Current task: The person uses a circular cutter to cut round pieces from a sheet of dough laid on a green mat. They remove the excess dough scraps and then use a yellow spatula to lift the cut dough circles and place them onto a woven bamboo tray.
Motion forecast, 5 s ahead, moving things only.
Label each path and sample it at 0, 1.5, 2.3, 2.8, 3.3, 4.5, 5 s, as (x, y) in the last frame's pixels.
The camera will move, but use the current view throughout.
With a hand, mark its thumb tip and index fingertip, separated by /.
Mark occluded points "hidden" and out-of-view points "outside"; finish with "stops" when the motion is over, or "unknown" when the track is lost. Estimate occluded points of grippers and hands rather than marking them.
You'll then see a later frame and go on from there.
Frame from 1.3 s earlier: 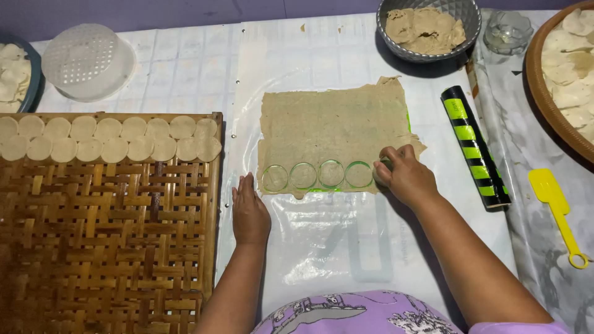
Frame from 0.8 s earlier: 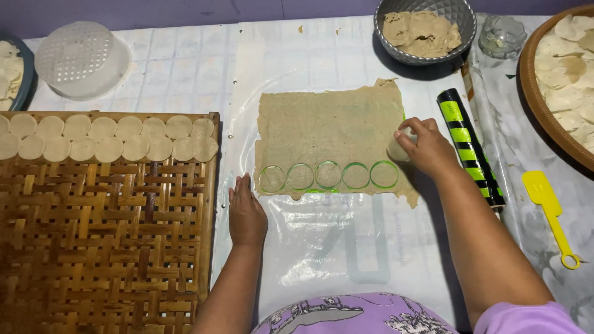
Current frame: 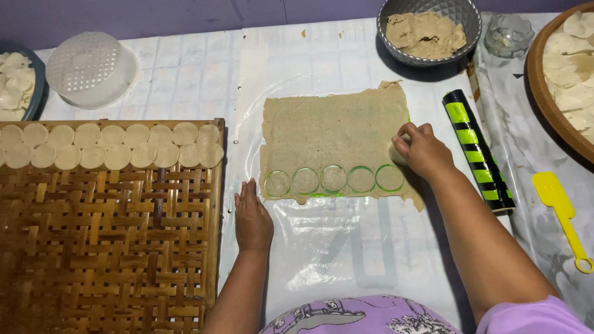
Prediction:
clear round plastic cutter: (400, 151) (348, 150) (343, 159) (318, 155) (312, 159) (285, 163) (282, 154)
right hand: (393, 139)/(401, 137) (339, 145)/(345, 135) (332, 153)/(338, 146) (308, 150)/(314, 140) (302, 156)/(306, 147) (274, 160)/(279, 154) (268, 151)/(276, 144)

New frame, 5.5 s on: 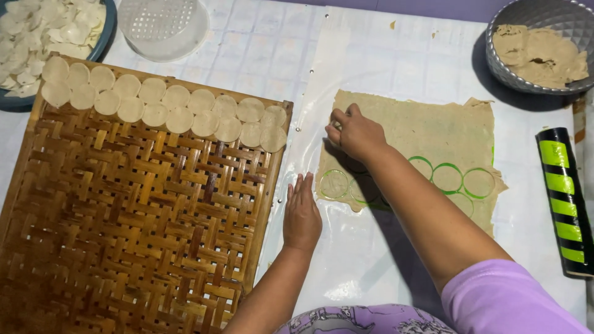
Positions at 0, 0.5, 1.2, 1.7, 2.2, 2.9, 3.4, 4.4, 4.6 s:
clear round plastic cutter: (337, 135) (350, 122) (370, 136) (402, 127) (403, 136) (444, 143) (442, 141) (478, 149) (486, 146)
right hand: (328, 129)/(334, 119) (342, 105)/(347, 102) (362, 128)/(367, 121) (398, 112)/(403, 109) (397, 126)/(404, 121) (441, 129)/(447, 124) (436, 127)/(442, 126) (475, 137)/(482, 135) (483, 125)/(487, 125)

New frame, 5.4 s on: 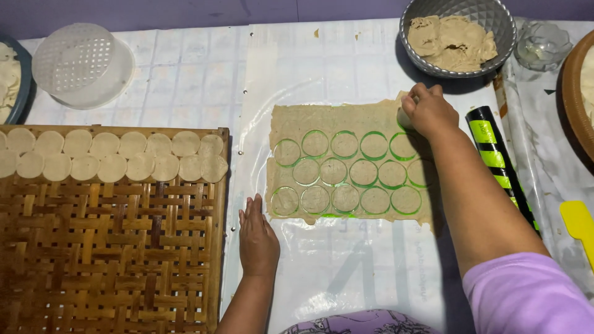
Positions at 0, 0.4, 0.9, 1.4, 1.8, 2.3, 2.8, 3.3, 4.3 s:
clear round plastic cutter: (407, 114) (397, 111) (380, 119) (376, 112) (351, 118) (350, 118) (324, 120) (321, 120) (290, 124)
right hand: (405, 100)/(411, 97) (390, 97)/(398, 92) (373, 107)/(378, 103) (367, 97)/(374, 95) (341, 106)/(347, 103) (340, 107)/(346, 103) (312, 110)/(319, 106) (310, 113)/(315, 108) (278, 115)/(282, 108)

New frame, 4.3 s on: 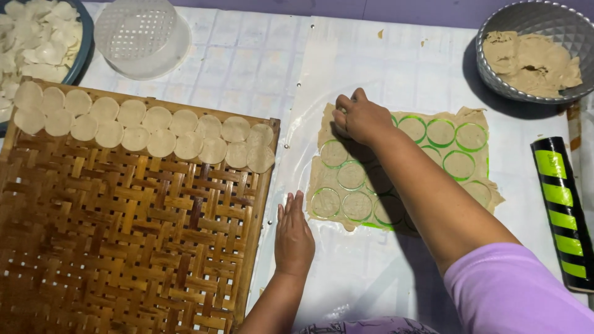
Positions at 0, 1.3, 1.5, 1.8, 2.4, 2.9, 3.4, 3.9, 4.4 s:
clear round plastic cutter: (342, 122) (419, 82) stops
wad of beige dough scraps: hidden (322, 124) (314, 159) (299, 191) (298, 205) (297, 209) (299, 216) (323, 220) (360, 247)
ragged strip of dough trimmings: hidden hidden hidden hidden (325, 198) (337, 244) (338, 242) (373, 240) (373, 236)
left hand: (301, 216)/(298, 194) (302, 215)/(298, 192) (302, 215)/(282, 190) (307, 213)/(294, 194) (297, 218)/(281, 193) (297, 218)/(282, 195) (304, 216)/(289, 200) (323, 225)/(321, 211) (362, 252)/(361, 241)
right hand: (335, 113)/(339, 105) (313, 122)/(315, 116) (292, 192)/(294, 182) (295, 223)/(296, 208) (319, 166)/(321, 165) (349, 273)/(348, 265) (335, 230)/(343, 228) (381, 252)/(386, 242) (372, 233)/(390, 229)

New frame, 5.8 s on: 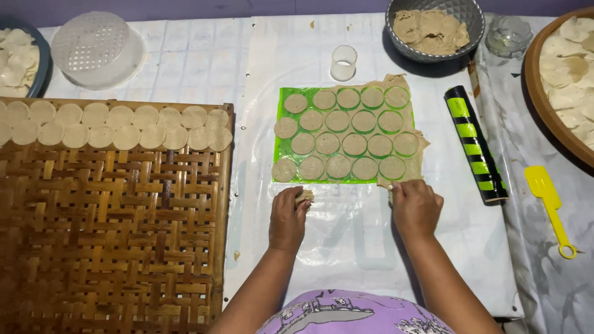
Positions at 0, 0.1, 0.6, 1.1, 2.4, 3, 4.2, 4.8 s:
ragged strip of dough trimmings: (388, 186) (383, 182) (424, 197) (415, 178) (427, 198) (427, 198) (427, 198) (422, 197)
long strip of dough trimmings: hidden hidden hidden hidden (416, 115) (410, 100) (464, 32) hidden
right hand: (397, 188)/(401, 188) (379, 182)/(389, 183) (437, 187)/(441, 187) (413, 182)/(420, 180) (423, 112)/(426, 110) (416, 94)/(426, 93) (480, 34)/(490, 26) (426, 215)/(430, 188)

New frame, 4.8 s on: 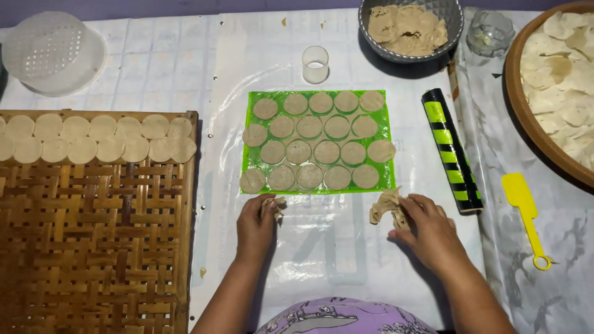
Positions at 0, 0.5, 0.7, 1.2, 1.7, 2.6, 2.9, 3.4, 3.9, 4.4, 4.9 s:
wad of beige dough scraps: (279, 208) (332, 211) (328, 210) (322, 215) stops
thin bits of leftover dough: hidden hidden hidden hidden hidden (365, 137) (350, 137) (336, 149) (340, 119) (322, 132) (334, 182)
left hand: (272, 203)/(272, 196) (331, 225)/(325, 201) (327, 234)/(322, 207) (288, 222)/(281, 205) (258, 210)/(251, 200) (251, 208)/(251, 201) stops
right hand: (391, 227)/(395, 199) (343, 234)/(341, 207) (342, 226)/(336, 206) (375, 155)/(374, 154) (355, 118)/(363, 119) (363, 130)/(365, 126) (348, 136)/(353, 133) (343, 141)/(347, 141) (336, 112)/(341, 113) (328, 137)/(333, 133) (338, 185)/(338, 175)

